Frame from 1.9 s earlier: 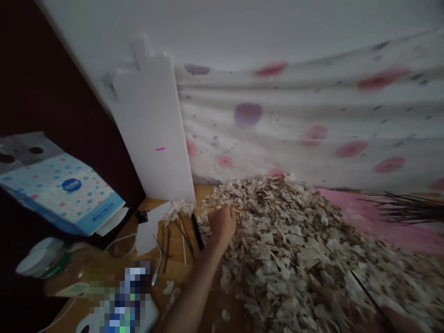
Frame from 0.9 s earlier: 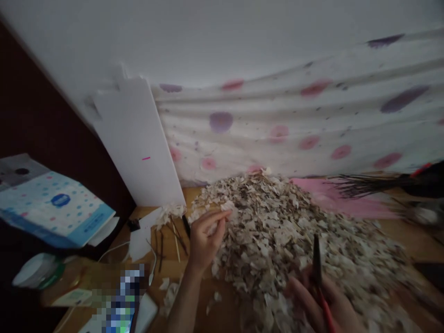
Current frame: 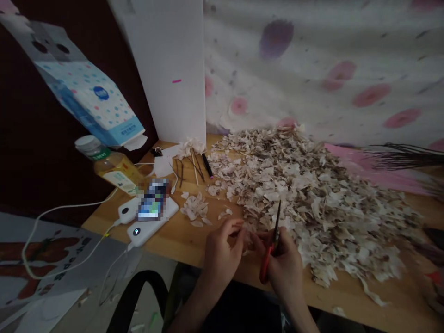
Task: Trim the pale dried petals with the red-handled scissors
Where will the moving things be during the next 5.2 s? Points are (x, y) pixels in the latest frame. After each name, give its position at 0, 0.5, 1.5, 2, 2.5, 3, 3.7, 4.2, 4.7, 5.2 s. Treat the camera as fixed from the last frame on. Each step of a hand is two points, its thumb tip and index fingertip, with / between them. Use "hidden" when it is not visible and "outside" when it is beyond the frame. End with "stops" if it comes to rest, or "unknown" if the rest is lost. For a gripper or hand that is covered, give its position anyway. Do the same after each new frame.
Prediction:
red-handled scissors: (272, 244) (275, 249) (278, 250) (279, 256) (273, 243) (273, 238) (271, 238) (270, 239) (265, 240) (265, 236)
pale dried petal: (246, 235) (250, 238) (254, 244) (255, 251) (249, 234) (251, 230) (252, 235) (251, 237) (249, 235) (246, 236)
left hand: (243, 230)/(244, 224) (243, 238)/(249, 231) (250, 239)/(253, 238) (250, 244)/(253, 242) (244, 228)/(247, 228) (244, 226)/(247, 223) (246, 229)/(251, 228) (244, 231)/(250, 230) (242, 228)/(244, 231) (247, 239)/(246, 235)
right hand: (252, 232)/(260, 240) (253, 240)/(265, 244) (259, 244)/(267, 249) (260, 251)/(271, 257) (256, 233)/(263, 239) (258, 230)/(261, 235) (254, 231)/(262, 236) (255, 231)/(262, 237) (251, 234)/(256, 237) (258, 234)/(260, 235)

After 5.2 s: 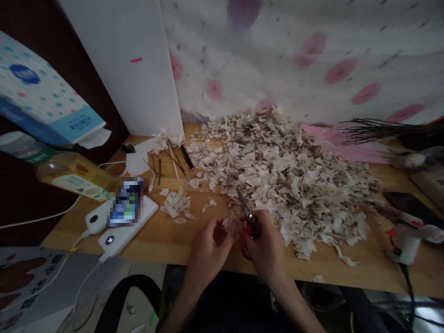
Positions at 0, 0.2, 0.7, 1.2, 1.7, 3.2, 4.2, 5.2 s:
red-handled scissors: (248, 223) (245, 222) (246, 229) (247, 238) (240, 239) (240, 241) (251, 245) (258, 250)
pale dried petal: (230, 226) (232, 228) (223, 205) (222, 203) (228, 207) (225, 210) (232, 219) (235, 227)
left hand: (231, 229)/(230, 225) (226, 223)/(229, 221) (219, 203)/(214, 206) (217, 200)/(215, 206) (219, 209)/(219, 214) (221, 209)/(222, 224) (233, 215)/(230, 230) (236, 223)/(233, 233)

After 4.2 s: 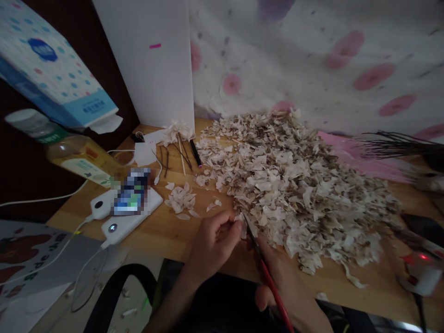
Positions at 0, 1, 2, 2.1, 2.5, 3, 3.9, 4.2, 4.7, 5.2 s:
red-handled scissors: (259, 254) (263, 259) (259, 251) (257, 251) (254, 252) (257, 255) (271, 252) (277, 240) (266, 239) (259, 238)
pale dried petal: (241, 225) (242, 232) (239, 223) (240, 223) (241, 224) (242, 225) (239, 223) (244, 225) (237, 235) (224, 209)
left hand: (242, 221)/(238, 236) (244, 229)/(239, 239) (239, 219)/(238, 230) (239, 220)/(237, 234) (241, 222)/(239, 234) (243, 221)/(241, 233) (240, 218)/(242, 227) (240, 219)/(245, 227) (229, 231)/(242, 219) (224, 212)/(221, 214)
right hand: (259, 309)/(240, 240) (242, 301)/(251, 256) (257, 291)/(238, 235) (242, 293)/(237, 234) (249, 295)/(236, 229) (260, 285)/(234, 233) (245, 247)/(252, 252) (246, 230)/(258, 231) (240, 234)/(250, 229) (262, 261)/(245, 222)

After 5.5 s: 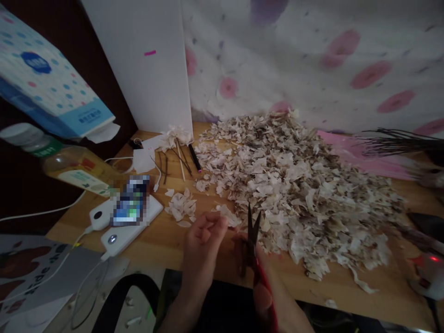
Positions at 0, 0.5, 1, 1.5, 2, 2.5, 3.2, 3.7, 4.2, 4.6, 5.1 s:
red-handled scissors: (253, 253) (250, 255) (249, 254) (251, 255) (257, 263) (256, 260) (270, 258) (271, 247) (254, 255) (254, 265) (252, 264)
pale dried petal: (229, 216) (238, 222) (236, 221) (234, 221) (242, 225) (241, 228) (236, 223) (232, 224) (240, 229) stops
left hand: (226, 216)/(225, 224) (240, 222)/(236, 232) (239, 220)/(234, 229) (235, 219)/(232, 228) (242, 228)/(241, 236) (243, 230)/(242, 239) (233, 222)/(236, 227) (228, 220)/(228, 227) (239, 226)/(239, 235) (238, 228)/(238, 238) (237, 229)/(237, 238)
right hand: (257, 302)/(239, 228) (237, 303)/(231, 236) (251, 293)/(231, 241) (238, 273)/(235, 252) (238, 291)/(235, 232) (268, 305)/(234, 246) (273, 270)/(247, 244) (249, 238)/(249, 238) (250, 284)/(237, 227) (258, 309)/(231, 245) (253, 292)/(228, 250)

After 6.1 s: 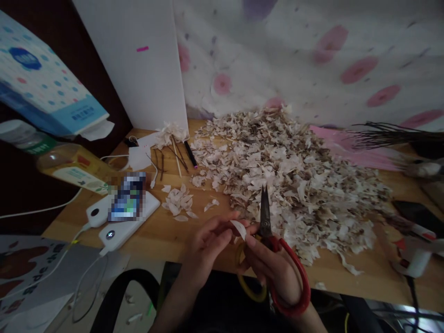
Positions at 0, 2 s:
pale dried petal: (239, 228) (213, 215)
left hand: (234, 227)/(238, 215) (213, 212)/(211, 222)

